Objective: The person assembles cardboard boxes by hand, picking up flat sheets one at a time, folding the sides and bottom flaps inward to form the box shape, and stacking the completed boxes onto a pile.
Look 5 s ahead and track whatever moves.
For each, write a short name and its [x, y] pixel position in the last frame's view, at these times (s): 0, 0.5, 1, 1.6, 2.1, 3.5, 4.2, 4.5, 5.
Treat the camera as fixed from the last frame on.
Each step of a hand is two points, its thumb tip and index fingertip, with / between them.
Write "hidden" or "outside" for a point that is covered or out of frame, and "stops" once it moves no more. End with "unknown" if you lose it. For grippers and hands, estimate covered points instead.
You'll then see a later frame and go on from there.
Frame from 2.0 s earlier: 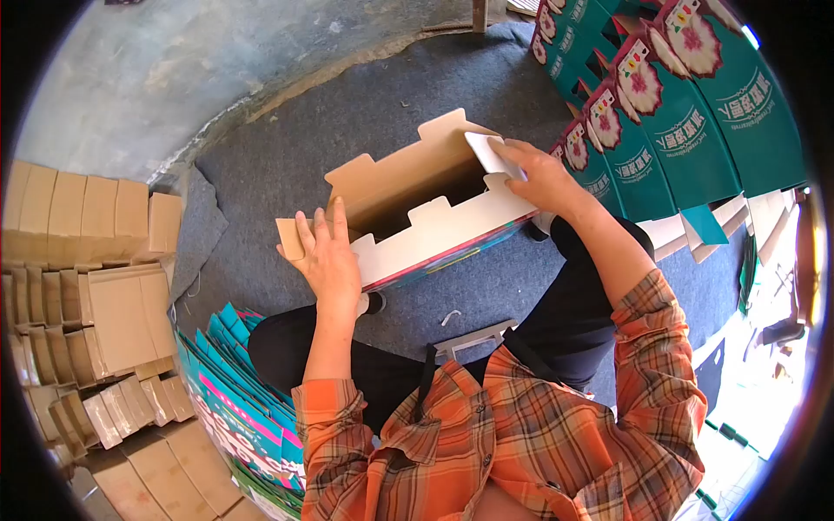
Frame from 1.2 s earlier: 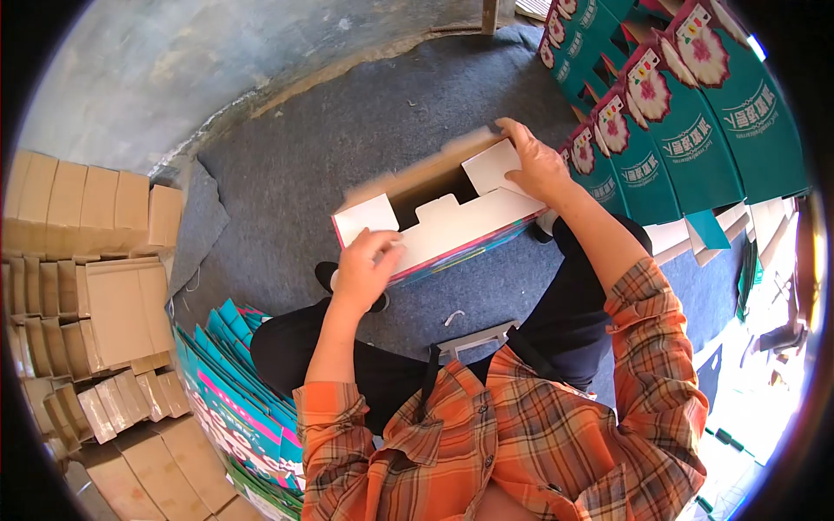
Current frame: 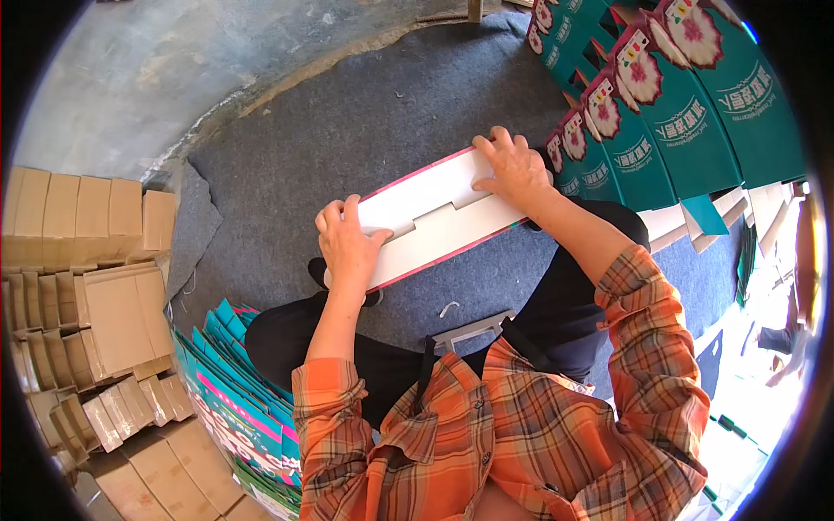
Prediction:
teal printed gift box: [430, 221] [451, 255] [424, 191] [428, 213] [427, 217] [433, 221] [432, 212] [438, 207] [437, 217]
left hand: [384, 232]/[357, 197] [352, 235]/[368, 247] [329, 233]/[337, 230] [339, 232]/[342, 225] [339, 239]/[327, 218] [416, 271]/[409, 224] unknown
right hand: [483, 184]/[479, 140] [515, 164]/[519, 192] [530, 155]/[525, 165] [519, 178]/[512, 165] [493, 191]/[485, 140] [502, 227]/[479, 196] [489, 232]/[466, 189] [481, 222]/[462, 203] [478, 238]/[468, 205]

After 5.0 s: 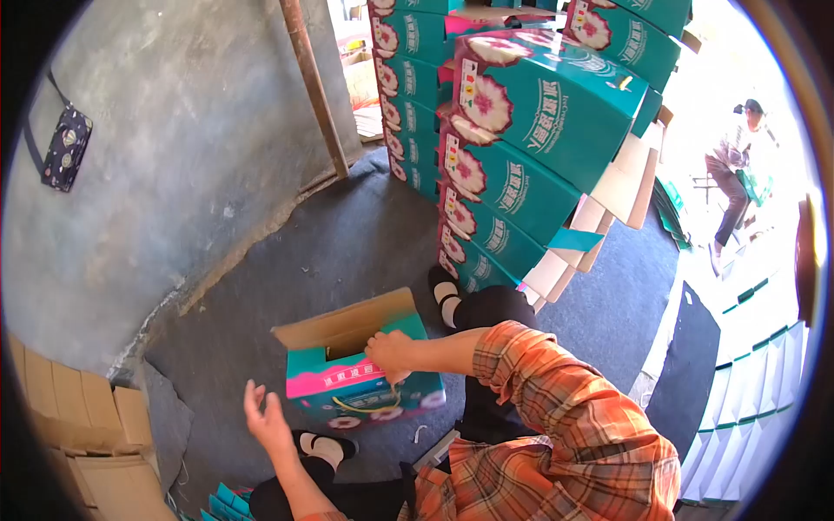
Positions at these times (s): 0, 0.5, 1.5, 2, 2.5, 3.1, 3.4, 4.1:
teal printed gift box: [362, 367] [278, 239] [602, 30] [593, 26] [605, 38] [605, 38] [605, 38] [585, 122]
stack of teal gift boxes: [521, 182] [521, 182] [521, 182] [521, 182] [521, 182] [521, 182] [560, 196] [548, 228]
left hand: [270, 393]/[250, 378] [195, 425]/[185, 416] [252, 402]/[242, 390] [262, 405]/[254, 391] [274, 400]/[269, 387] [282, 399]/[278, 389] [297, 383]/[293, 374] [297, 371]/[296, 363]
right hand: [393, 374]/[375, 352] [305, 254]/[321, 224] [680, 11]/[669, 41] [681, 17]/[679, 43] [691, 64]/[686, 40] [479, 283]/[479, 277] [471, 289]/[476, 275] [475, 280]/[480, 266]

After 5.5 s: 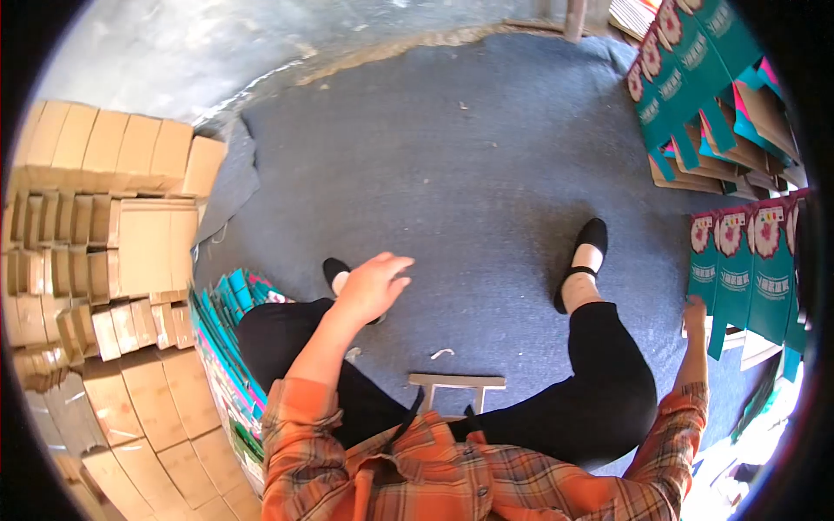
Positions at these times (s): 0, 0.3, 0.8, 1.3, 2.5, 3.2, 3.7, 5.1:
teal printed gift box: [224, 371] [224, 371] [210, 376] [220, 368] [182, 361] [307, 215] [433, 233] [459, 295]
stack of teal gift boxes: [749, 276] [777, 286] stops
left hand: [406, 278]/[409, 260] [354, 263]/[354, 240] [223, 386]/[222, 387] [243, 398]/[256, 396] [191, 405]/[192, 395] [228, 341]/[232, 309] [280, 282]/[292, 269] [338, 333]/[320, 290]
right hand: [683, 301]/[687, 293] [668, 269]/[666, 253] [593, 288]/[584, 250] [581, 279]/[578, 246] [581, 280]/[579, 243] [654, 204]/[661, 178] [662, 185]/[653, 193] [642, 294]/[626, 196]

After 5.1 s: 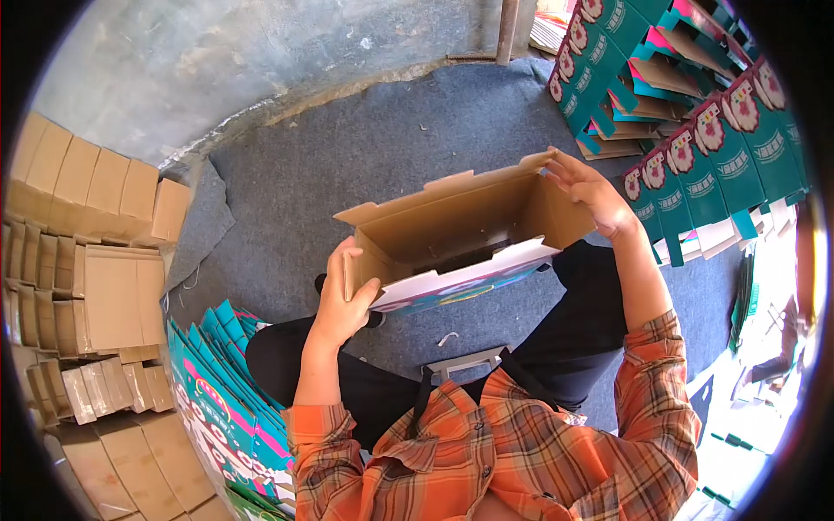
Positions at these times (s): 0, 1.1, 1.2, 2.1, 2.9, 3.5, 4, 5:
teal printed gift box: [456, 237] [435, 239] [438, 237] [429, 251] [421, 243] [423, 241] stops
left hand: [373, 279]/[356, 246] [315, 258]/[326, 226] [349, 272]/[363, 237] [410, 284]/[402, 252] [357, 293]/[353, 272] [362, 264]/[337, 227] [393, 291]/[385, 252] [322, 236]/[342, 240]
right hand: [572, 195]/[546, 149] [551, 203]/[530, 203] [552, 205]/[533, 205] [547, 206]/[524, 162] [519, 238]/[503, 217] [516, 225]/[492, 201] [504, 257]/[480, 222] [513, 195]/[503, 192]

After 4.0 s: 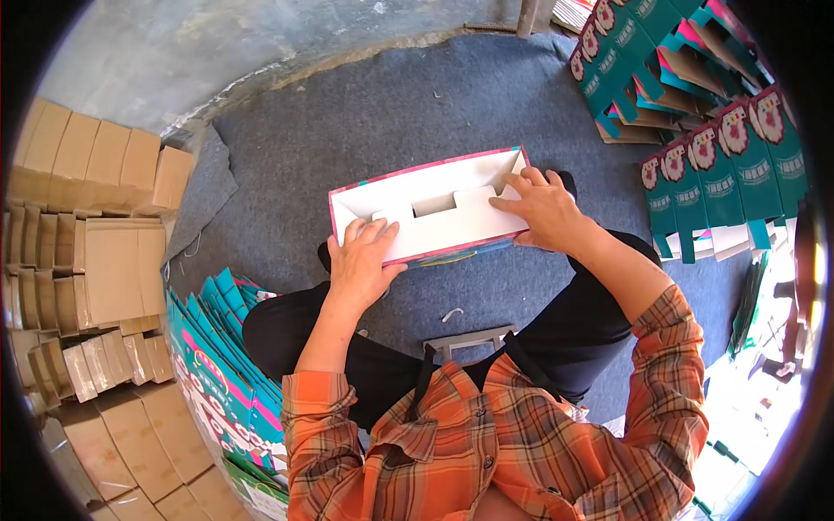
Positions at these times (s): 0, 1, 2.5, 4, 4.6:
left hand: [400, 265]/[393, 223] [326, 204]/[348, 208] [365, 223]/[338, 202] [384, 238]/[383, 214] [410, 268]/[408, 223]
right hand: [519, 236]/[496, 197] [531, 171]/[521, 167] [538, 200]/[524, 164] [512, 218]/[500, 179] [514, 232]/[492, 206]

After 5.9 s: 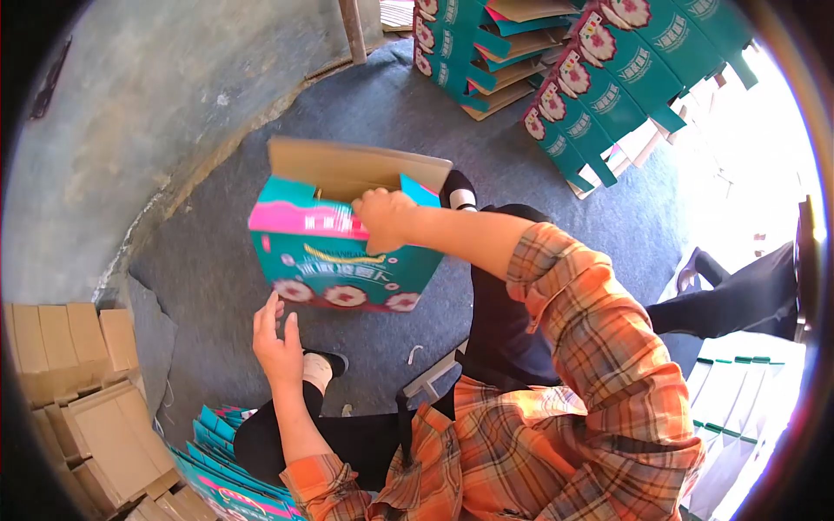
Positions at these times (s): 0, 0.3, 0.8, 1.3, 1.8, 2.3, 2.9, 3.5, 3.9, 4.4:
teal printed gift box: [349, 234] [381, 133] [506, 128] [519, 164] [515, 163] [493, 167] stops
flat teal printed box sheet: [228, 492] [228, 492] [228, 492] [228, 492] [228, 492] [228, 492] outside [248, 515] [242, 515] [255, 514]
left hand: [288, 313]/[274, 290] [294, 310]/[283, 287] [313, 300]/[308, 279] [328, 301]/[324, 281] [329, 306]/[323, 288] [250, 336]/[236, 319] [286, 517]/[288, 511] [282, 511]/[285, 508] [274, 511]/[282, 512] [303, 520]/[303, 513]
right hand: [378, 241]/[367, 211] [437, 131]/[435, 128] [550, 148]/[539, 157] [546, 183]/[542, 190] [542, 184]/[546, 185] [529, 162]/[523, 154] [433, 212]/[416, 199] stops

